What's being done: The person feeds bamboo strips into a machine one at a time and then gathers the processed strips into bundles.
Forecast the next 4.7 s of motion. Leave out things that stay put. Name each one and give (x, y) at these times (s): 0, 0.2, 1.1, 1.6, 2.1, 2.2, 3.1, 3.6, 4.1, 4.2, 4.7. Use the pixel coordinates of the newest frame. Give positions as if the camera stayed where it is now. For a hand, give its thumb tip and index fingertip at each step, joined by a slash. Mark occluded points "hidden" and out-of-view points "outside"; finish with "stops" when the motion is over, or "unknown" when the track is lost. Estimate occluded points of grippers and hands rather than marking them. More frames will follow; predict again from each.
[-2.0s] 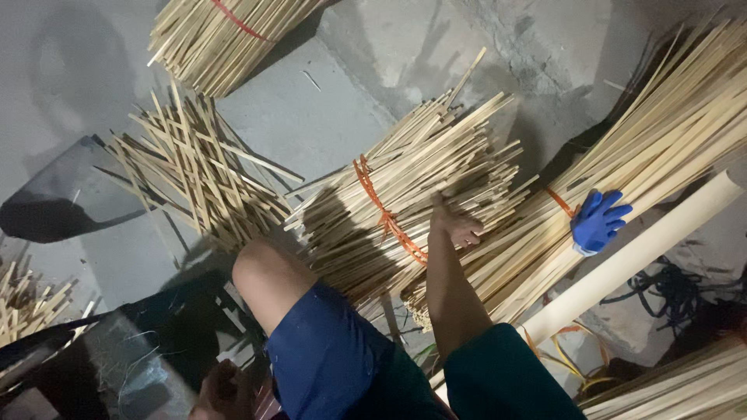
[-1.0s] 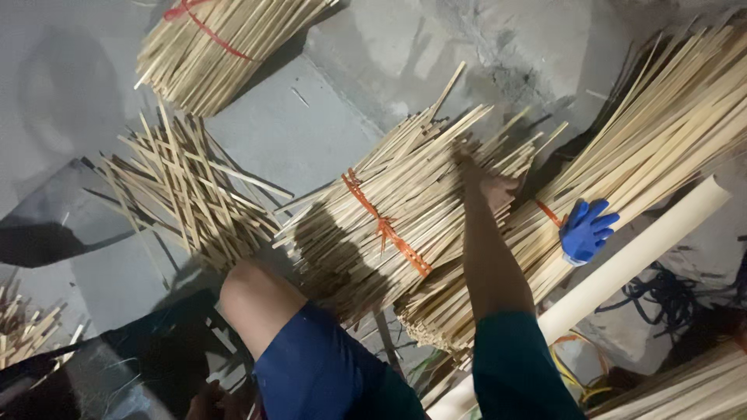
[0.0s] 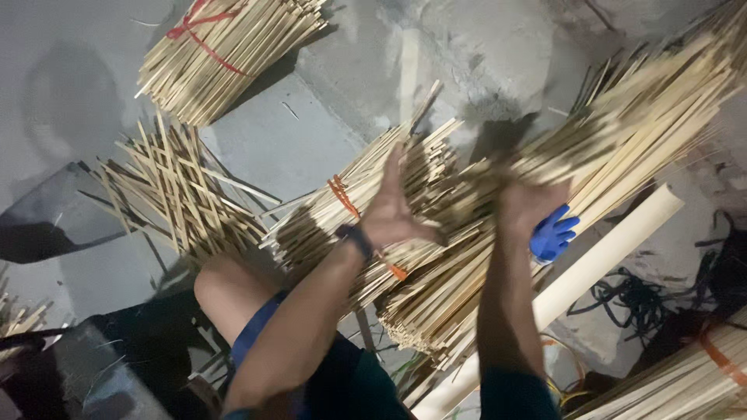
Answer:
large handful of raw bamboo strips: (531, 167) (528, 178) outside outside (92, 412) (114, 374) (277, 327) (292, 319) (314, 349) (322, 363) (323, 378)
single bamboo strip: hidden hidden hidden hidden hidden hidden hidden hidden (228, 398) outside outside
left hand: (446, 241)/(396, 149) (463, 273)/(452, 199) outside outside outside outside (295, 401)/(300, 370) outside/(273, 391) outside outside outside
right hand: (503, 160)/(540, 146) (458, 205)/(505, 188) unknown

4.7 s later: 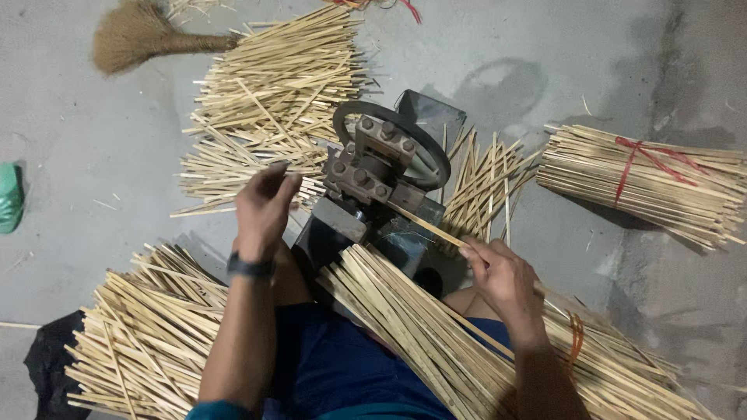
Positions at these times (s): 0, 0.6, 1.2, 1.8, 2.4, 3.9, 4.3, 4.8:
bunch of shaved bamboo strips: hidden hidden (220, 117) (251, 108) (254, 112) (256, 114) (214, 116) (253, 111)
single bamboo strip: (465, 246) (250, 105) hidden hidden hidden hidden hidden hidden
single bamboo strip: hidden hidden (479, 279) (498, 268) hidden hidden hidden hidden
single bamboo strip: hidden hidden hidden hidden hidden hidden (460, 244) (395, 206)
left hand: (297, 179)/(283, 170) (294, 128)/(306, 131) (236, 123)/(254, 112) (261, 117)/(281, 120) (280, 114)/(291, 130) (266, 111)/(284, 119) (226, 118)/(252, 118) (281, 117)/(293, 129)
right hand: (464, 252)/(466, 243) (438, 287)/(442, 271) (490, 285)/(491, 283) (513, 273)/(511, 272) (456, 247)/(449, 237) (435, 298)/(439, 301) (460, 256)/(464, 250) (451, 270)/(449, 258)

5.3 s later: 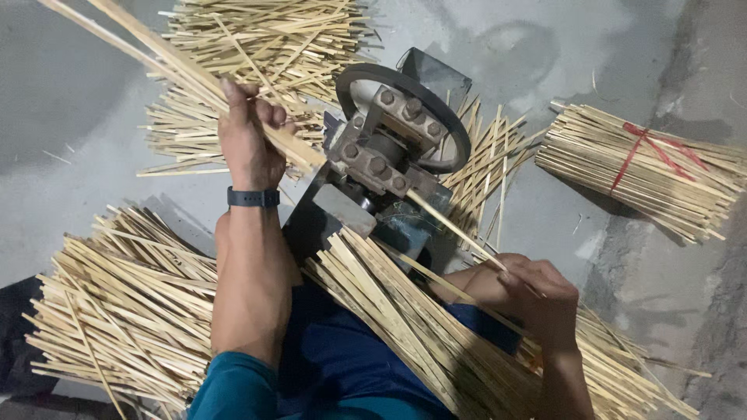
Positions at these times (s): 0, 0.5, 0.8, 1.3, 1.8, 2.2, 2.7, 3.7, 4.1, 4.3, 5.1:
bunch of shaved bamboo strips: (204, 87) (245, 83) (252, 84) (255, 94) (250, 87) (216, 68) (235, 81) (196, 64) (239, 71) (248, 73) (223, 72)
single bamboo strip: (484, 253) (491, 247) (484, 247) (467, 253) (237, 84) hidden hidden hidden hidden hidden hidden
single bamboo strip: hidden hidden hidden hidden (463, 306) (491, 290) (474, 247) hidden hidden hidden hidden
single bamboo strip: hidden hidden hidden hidden hidden hidden hidden (471, 298) (485, 252) (485, 259) hidden
left hand: (224, 84)/(256, 94) (280, 90)/(287, 98) (287, 94)/(292, 99) (296, 100)/(302, 112) (291, 101)/(302, 111) (246, 100)/(251, 109) (280, 106)/(281, 118) (245, 97)/(268, 112) (292, 104)/(296, 115) (294, 104)/(297, 114) (252, 87)/(271, 100)
right hand: (498, 280)/(501, 270) (488, 254)/(494, 247) (485, 257)/(487, 245) (469, 242)/(468, 229) (457, 307)/(460, 290) (501, 301)/(503, 296) (480, 257)/(480, 243) (493, 306)/(489, 303) (498, 265)/(492, 256) (500, 270)/(494, 263) (496, 293)/(494, 290)

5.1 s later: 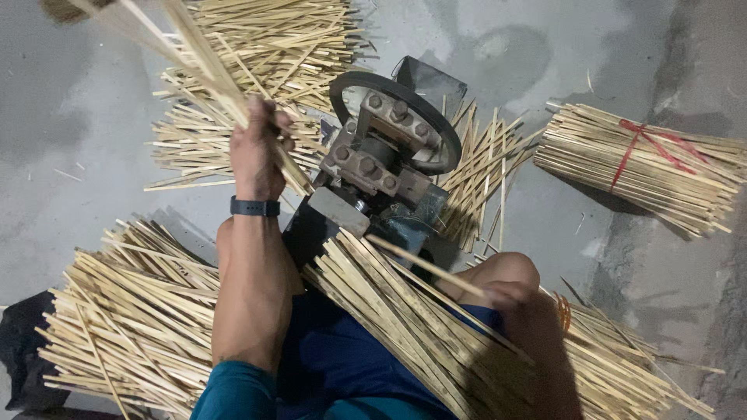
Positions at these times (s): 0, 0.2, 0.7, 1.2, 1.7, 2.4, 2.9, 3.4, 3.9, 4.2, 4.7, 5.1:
bunch of shaved bamboo strips: (222, 84) (196, 91) (248, 89) (214, 88) (255, 91) (249, 90) (227, 88) (259, 93) (234, 86) (247, 92) (274, 102) (263, 110)
single bamboo strip: (467, 287) (492, 258) (326, 150) hidden hidden hidden hidden hidden hidden hidden hidden hidden
single bamboo strip: hidden hidden hidden (480, 252) (475, 246) (260, 94) hidden hidden hidden hidden hidden hidden
single bamboo strip: hidden hidden hidden hidden hidden hidden (477, 242) (245, 84) hidden hidden hidden hidden
single bamboo strip: hidden hidden hidden hidden hidden hidden hidden (449, 294) (482, 240) (470, 239) (304, 115) hidden
left hand: (250, 98)/(269, 110) (230, 98)/(253, 112) (283, 99)/(292, 116) (242, 97)/(261, 115) (281, 92)/(285, 105) (269, 90)/(279, 105) (246, 84)/(259, 105) (287, 99)/(293, 111) (261, 92)/(267, 109) (287, 102)/(288, 112) (299, 102)/(316, 112) (266, 92)/(284, 98)
right hand: (495, 294)/(493, 291) (510, 274)/(508, 272) (449, 291)/(445, 285) (499, 263)/(496, 259) (496, 249)/(492, 250) (441, 298)/(442, 293) (488, 249)/(486, 244) (457, 296)/(457, 295) (491, 249)/(488, 244) (488, 250)/(483, 241) (465, 284)/(464, 279) (499, 298)/(497, 292)

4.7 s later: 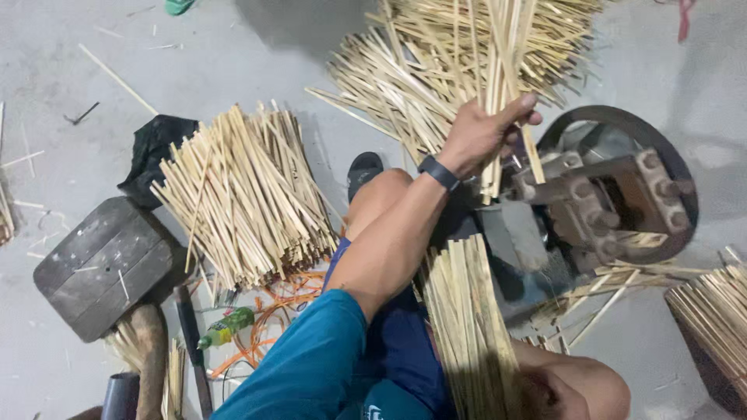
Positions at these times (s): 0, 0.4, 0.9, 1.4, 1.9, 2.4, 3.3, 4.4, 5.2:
bunch of shaved bamboo strips: (502, 82) (482, 83) (483, 77) (494, 70) (478, 43) (493, 58) (471, 43) (459, 39) (464, 40)
single bamboo strip: hidden (524, 349) (585, 330) hidden hidden hidden hidden hidden hidden
single bamboo strip: hidden hidden hidden (527, 353) (586, 323) (542, 263) hidden hidden hidden
left hand: (530, 97)/(530, 114) (504, 69)/(507, 83) (517, 94)/(501, 98) (518, 96)/(510, 107) (501, 71)/(488, 86) (517, 91)/(502, 97) (501, 77)/(485, 85) (481, 46)/(472, 63) (505, 67)/(490, 58)
right hand: (530, 348)/(530, 343) (548, 381)/(548, 375) (583, 360)/(591, 347) (545, 366)/(539, 362) (598, 342)/(593, 335) (569, 330)/(571, 324) (588, 353)/(586, 344) (575, 395)/(567, 393) (534, 365)/(536, 357)

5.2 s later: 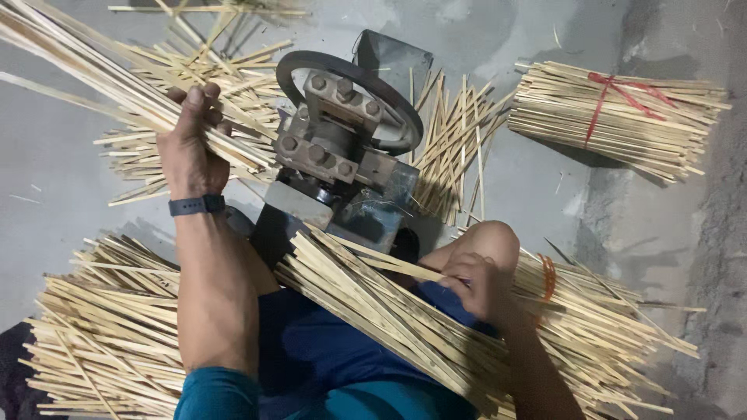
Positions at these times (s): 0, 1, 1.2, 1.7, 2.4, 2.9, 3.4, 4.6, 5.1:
bunch of shaved bamboo strips: (140, 99) (171, 100) (163, 99) (151, 98) (113, 104) (161, 100) (160, 100) (133, 104) (146, 105)
single bamboo strip: hidden (459, 270) (468, 256) (389, 198) hidden hidden hidden hidden hidden
single bamboo strip: hidden hidden hidden hidden (472, 236) (373, 190) (178, 99) hidden hidden
single bamboo strip: hidden hidden hidden hidden hidden hidden (448, 270) (387, 197) (195, 112)
left hand: (197, 92)/(186, 93) (213, 103)/(213, 100) (196, 98)/(200, 100) (198, 102)/(197, 104) (154, 97)/(167, 106) (216, 105)/(208, 100) (188, 97)/(198, 100) (177, 100)/(180, 102) (202, 104)/(200, 102)
right hand: (449, 277)/(447, 269) (462, 273)/(461, 262) (488, 265)/(489, 263) (449, 236)/(452, 219) (504, 255)/(503, 258) (445, 238)/(446, 221) (475, 277)/(473, 278) (476, 247)/(482, 240) (429, 297)/(430, 289)

